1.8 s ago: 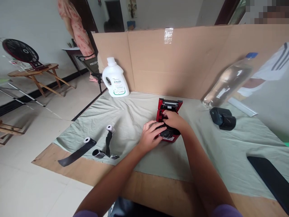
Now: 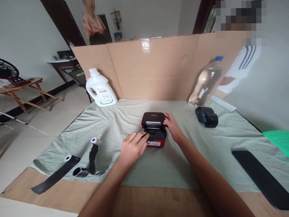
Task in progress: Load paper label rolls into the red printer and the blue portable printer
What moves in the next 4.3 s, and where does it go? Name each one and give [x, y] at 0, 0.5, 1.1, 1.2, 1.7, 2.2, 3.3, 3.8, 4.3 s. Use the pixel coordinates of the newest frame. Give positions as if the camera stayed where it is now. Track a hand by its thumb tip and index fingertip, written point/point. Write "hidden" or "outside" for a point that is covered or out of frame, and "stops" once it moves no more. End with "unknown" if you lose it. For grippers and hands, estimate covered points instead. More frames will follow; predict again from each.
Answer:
red printer with black lid: [154, 129] [155, 128] [154, 128] [154, 129] [154, 129] [154, 129] [104, 108] stops
left hand: [145, 140]/[149, 135] [144, 142]/[152, 139] [144, 138]/[139, 122] [144, 138]/[139, 121] [144, 138]/[142, 125] [143, 135]/[143, 125] [94, 109]/[97, 109] [90, 107]/[92, 106] [155, 158]/[161, 146]
right hand: [164, 121]/[163, 112] [163, 126]/[161, 115] [163, 127]/[161, 115] [163, 127]/[160, 115] [163, 126]/[162, 116] [166, 131]/[163, 123] unknown

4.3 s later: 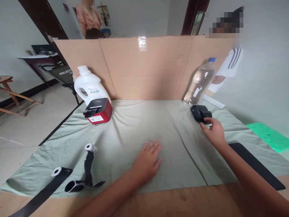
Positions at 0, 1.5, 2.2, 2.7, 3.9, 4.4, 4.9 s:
blue portable printer: [201, 114] [151, 128] stops
left hand: [159, 160]/[162, 147] [173, 181]/[175, 163] [141, 129]/[143, 129] [143, 126]/[145, 126] [144, 127]/[141, 129] [143, 127]/[145, 125] [141, 127]/[145, 118]
right hand: [199, 123]/[201, 119] [142, 126]/[154, 116] [159, 120]/[156, 117] [159, 121]/[156, 117] [159, 121]/[158, 114] stops

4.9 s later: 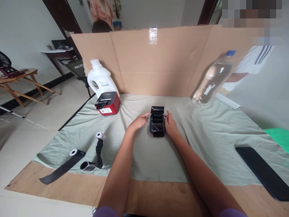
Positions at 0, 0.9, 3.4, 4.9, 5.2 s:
black label roll: [157, 121] [157, 121] [69, 144] stops
black label roll: [100, 137] [100, 137] [106, 128] [156, 116] [156, 116]
left hand: [147, 122]/[152, 113] [156, 119]/[158, 117] [110, 133]/[111, 119] [158, 130]/[153, 120] [159, 130]/[154, 120]
right hand: [165, 117]/[165, 110] [165, 118]/[166, 110] [166, 116]/[166, 110] [161, 115]/[158, 113] [161, 115]/[157, 111]

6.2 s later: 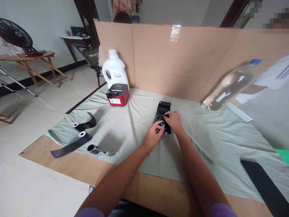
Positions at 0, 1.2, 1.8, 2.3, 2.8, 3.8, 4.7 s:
black label roll: [162, 118] [162, 121] [163, 125] [162, 127] [163, 128] hidden hidden
left hand: [164, 128]/[163, 121] [161, 127]/[161, 126] [160, 130]/[160, 130] [160, 131]/[161, 131] [160, 129]/[161, 128] [157, 128]/[157, 117] [153, 126]/[154, 116]
right hand: [165, 117]/[164, 114] [167, 109]/[168, 109] [168, 112]/[172, 115] [168, 118]/[173, 122] [166, 118]/[166, 113] [165, 119]/[166, 114] [168, 119]/[165, 114]

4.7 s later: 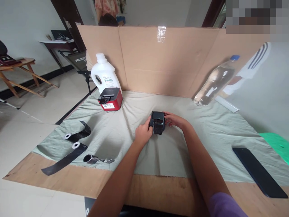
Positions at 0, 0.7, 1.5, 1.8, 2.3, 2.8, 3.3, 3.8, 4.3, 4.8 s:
red printer with black lid: [111, 99] [111, 99] [111, 99] [111, 99] [111, 99] [111, 99] [158, 106] [160, 117] stops
blue portable printer: [158, 122] [168, 122] [210, 114] stops
left hand: [150, 127]/[150, 117] [166, 130]/[164, 116] unknown
right hand: [164, 118]/[160, 114] [172, 132]/[172, 117] [214, 122]/[215, 112] [217, 127]/[218, 120] [149, 119]/[150, 115] [107, 107]/[119, 92] [154, 120]/[168, 101] [157, 128]/[168, 112] [159, 129]/[171, 112] [158, 130]/[171, 113]

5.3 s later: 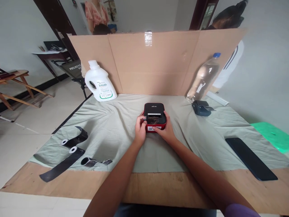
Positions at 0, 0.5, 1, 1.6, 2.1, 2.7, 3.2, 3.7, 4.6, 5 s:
black label roll: hidden hidden [153, 110] [153, 110] [152, 113] [152, 112] [133, 110] [118, 124] [101, 129] [101, 130]
left hand: [145, 121]/[146, 119] [143, 119]/[145, 120] [146, 120]/[148, 118] [150, 123]/[147, 119] [150, 123]/[146, 112] [160, 131]/[159, 121] [130, 118]/[131, 114] [141, 118]/[140, 115] stops
right hand: [153, 127]/[164, 111] [153, 128]/[162, 113] [160, 122]/[161, 112] [162, 104]/[161, 103] [154, 106]/[153, 108] [153, 116]/[153, 115] [131, 111]/[129, 104] [116, 127]/[115, 126] [94, 127]/[99, 126] [95, 134]/[95, 131]

